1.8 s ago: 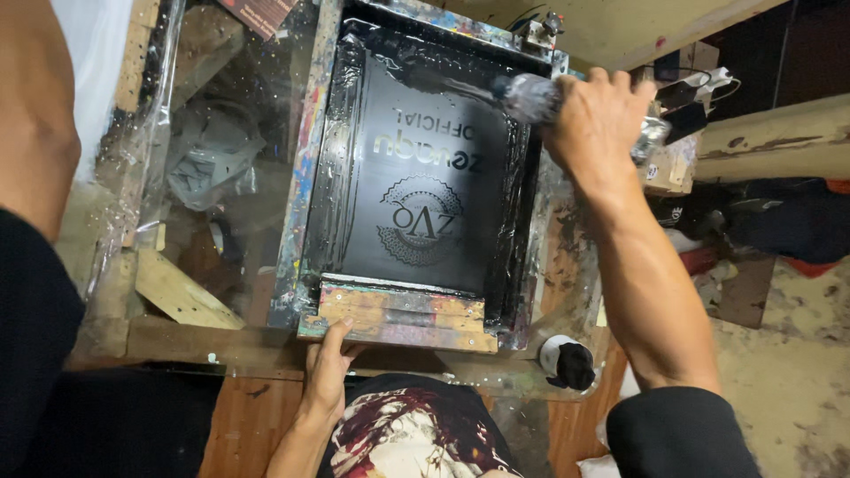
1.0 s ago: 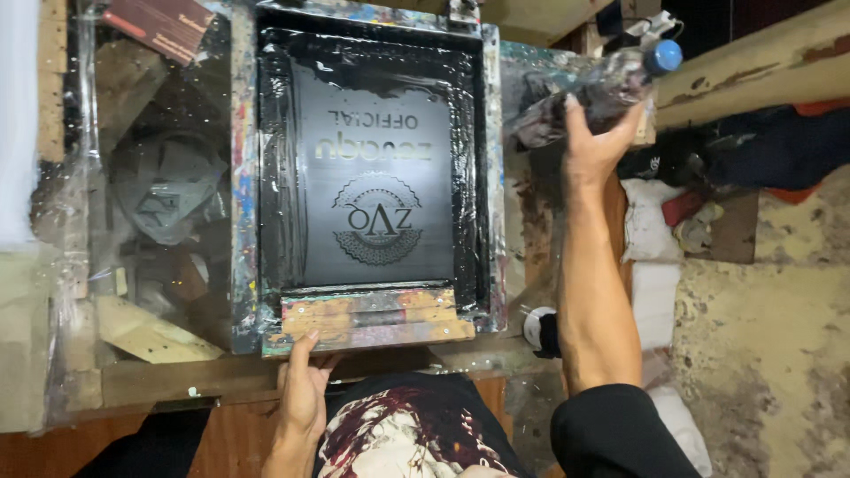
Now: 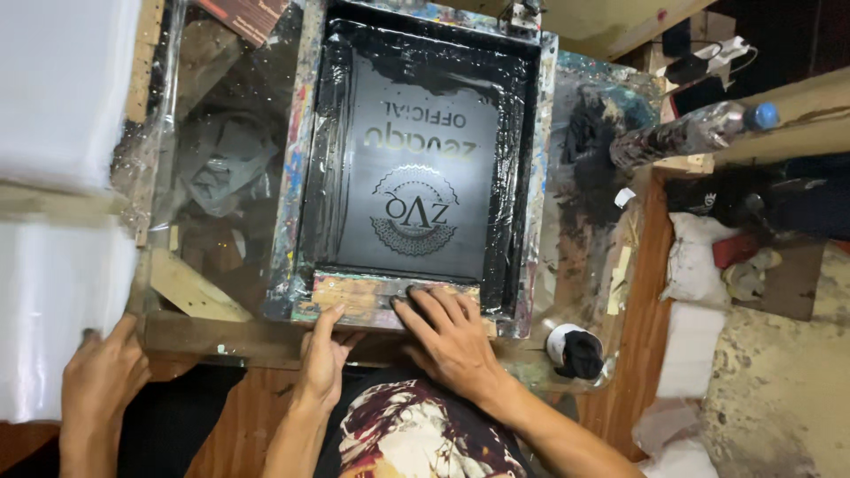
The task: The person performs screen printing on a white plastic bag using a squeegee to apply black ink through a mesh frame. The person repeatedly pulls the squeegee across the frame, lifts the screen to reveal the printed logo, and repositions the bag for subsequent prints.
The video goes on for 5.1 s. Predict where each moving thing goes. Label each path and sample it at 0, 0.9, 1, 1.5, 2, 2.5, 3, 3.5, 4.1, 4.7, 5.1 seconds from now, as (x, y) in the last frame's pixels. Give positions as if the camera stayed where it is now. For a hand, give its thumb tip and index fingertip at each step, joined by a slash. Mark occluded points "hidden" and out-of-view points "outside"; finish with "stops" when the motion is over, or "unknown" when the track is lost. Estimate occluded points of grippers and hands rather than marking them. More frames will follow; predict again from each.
wooden squeegee: (396, 303) (421, 46) (413, 38) (414, 37) (435, 42) (444, 49) (439, 58) (456, 44) (457, 47) (446, 48) (440, 49)
left hand: (342, 314)/(352, 310) (321, 324)/(344, 322) (322, 326)/(346, 323) (327, 328)/(346, 343) (326, 330)/(343, 349) (325, 333)/(340, 347) (326, 333)/(337, 349) (324, 333)/(330, 352) (327, 335)/(333, 351) (329, 330)/(328, 356) (328, 325)/(320, 363)
right hand: (407, 352)/(400, 310) (447, 79)/(438, 42) (436, 68)/(430, 33) (439, 64)/(426, 30) (454, 66)/(446, 35) (468, 73)/(459, 50) (465, 85)/(459, 61) (467, 66)/(458, 34) (468, 69)/(460, 42) (462, 74)/(458, 48) (458, 74)/(452, 50)

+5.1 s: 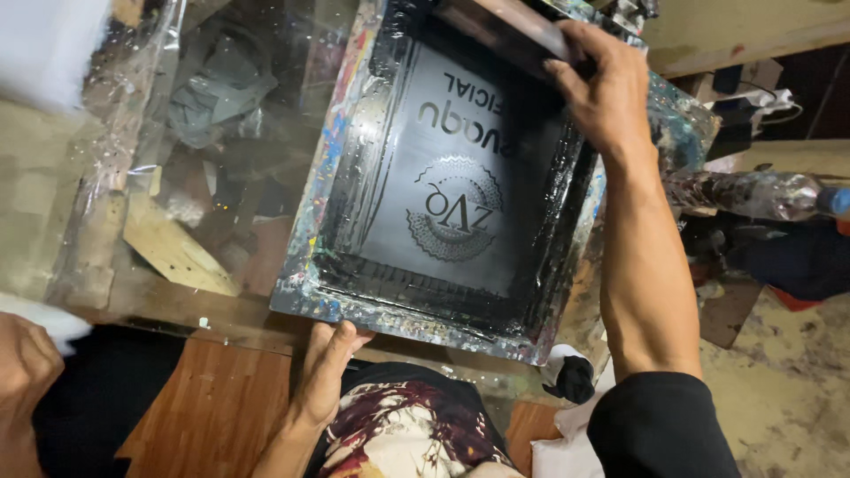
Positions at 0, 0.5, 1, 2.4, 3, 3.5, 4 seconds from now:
wooden squeegee: (531, 32) (509, 32) (455, 224) (496, 138) (447, 278) (501, 90) (550, 57)
left hand: (351, 333)/(331, 367) (349, 336)/(354, 339) (354, 331)/(354, 324) (348, 329)/(326, 359) (350, 339)/(344, 314) (344, 342)/(353, 334) (343, 346)/(347, 338)
right hand: (553, 73)/(558, 43) (535, 71)/(536, 40) (492, 241)/(478, 217) (534, 179)/(535, 150) (467, 294)/(456, 266) (518, 130)/(523, 78) (548, 95)/(567, 46)

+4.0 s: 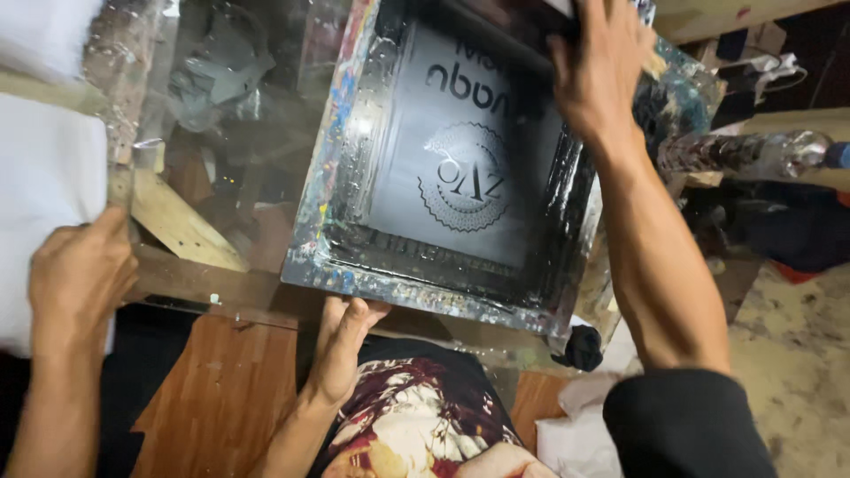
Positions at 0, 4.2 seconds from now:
left hand: (359, 311)/(361, 306) (448, 290)/(470, 307)

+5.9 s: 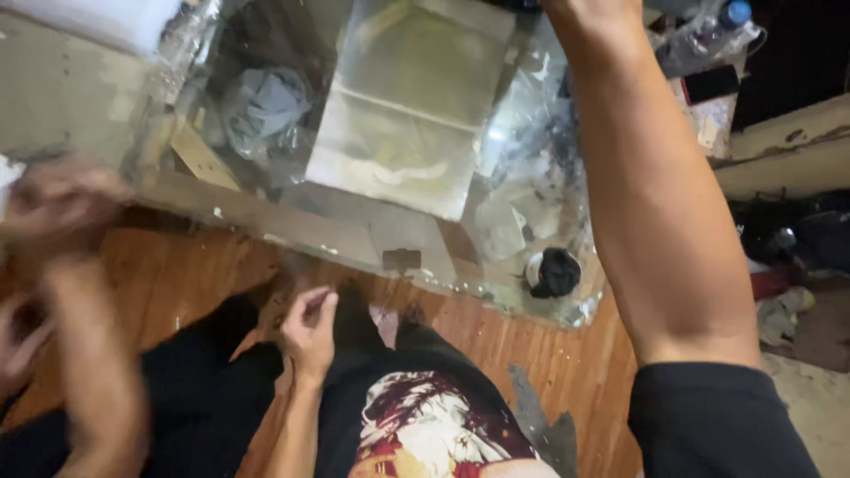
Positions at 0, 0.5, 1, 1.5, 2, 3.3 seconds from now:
wooden squeegee: hidden hidden outside outside (431, 82) outside
paint-splattered screen printing frame: hidden hidden outside outside (407, 53) (399, 50)
left hand: (336, 298)/(328, 293) (309, 30)/(305, 43) (342, 14)/(348, 23) (296, 81)/(297, 74) (308, 193)/(294, 201) (307, 191)/(301, 187)

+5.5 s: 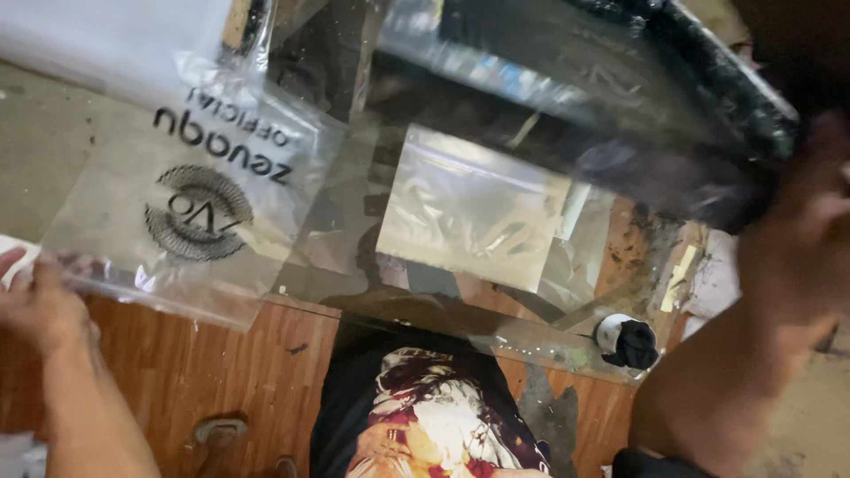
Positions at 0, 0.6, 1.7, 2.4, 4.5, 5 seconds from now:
wooden squeegee: hidden (575, 223) (506, 233) (509, 169) hidden hidden
paint-splattered screen printing frame: (584, 93) (513, 125) (504, 141) (505, 147) hidden hidden
translucent plastic bag with logo: (471, 206) hidden hidden hidden (466, 145) (317, 213)
left hand: (47, 261)/(19, 256) (429, 321)/(415, 291) (407, 303)/(393, 293) (406, 307)/(394, 290) (423, 237)/(427, 231) (314, 224)/(327, 201)
right hand: (821, 142)/(819, 145) (594, 244)/(596, 214) (499, 245)/(493, 222) (506, 188)/(501, 158) unknown

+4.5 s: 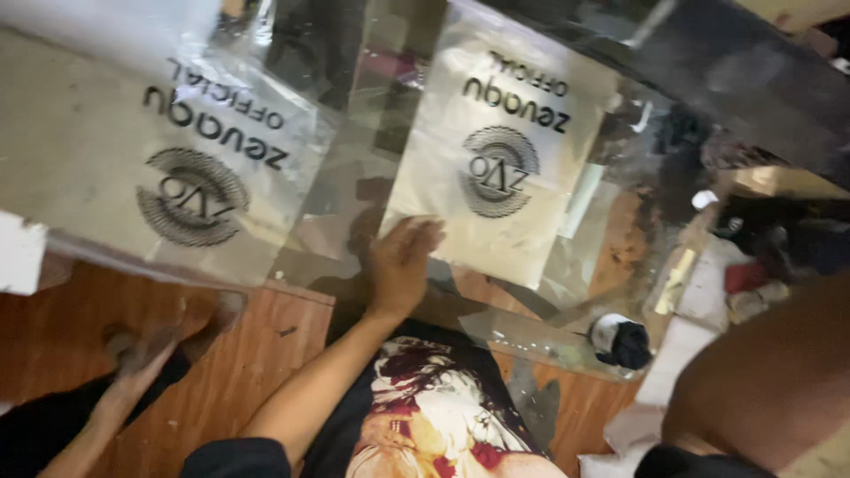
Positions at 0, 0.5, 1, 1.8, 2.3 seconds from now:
wooden squeegee: hidden hidden hidden (592, 127) (567, 24)
paint-splattered screen printing frame: hidden hidden (628, 101) (526, 130) (517, 139)
translucent plastic bag with logo: (505, 146) (348, 232) (179, 179) (209, 209) (209, 209)
left hand: (436, 234)/(440, 228) (330, 218)/(345, 194) (10, 238)/(14, 232) (422, 304)/(391, 302) (417, 297)/(389, 303)

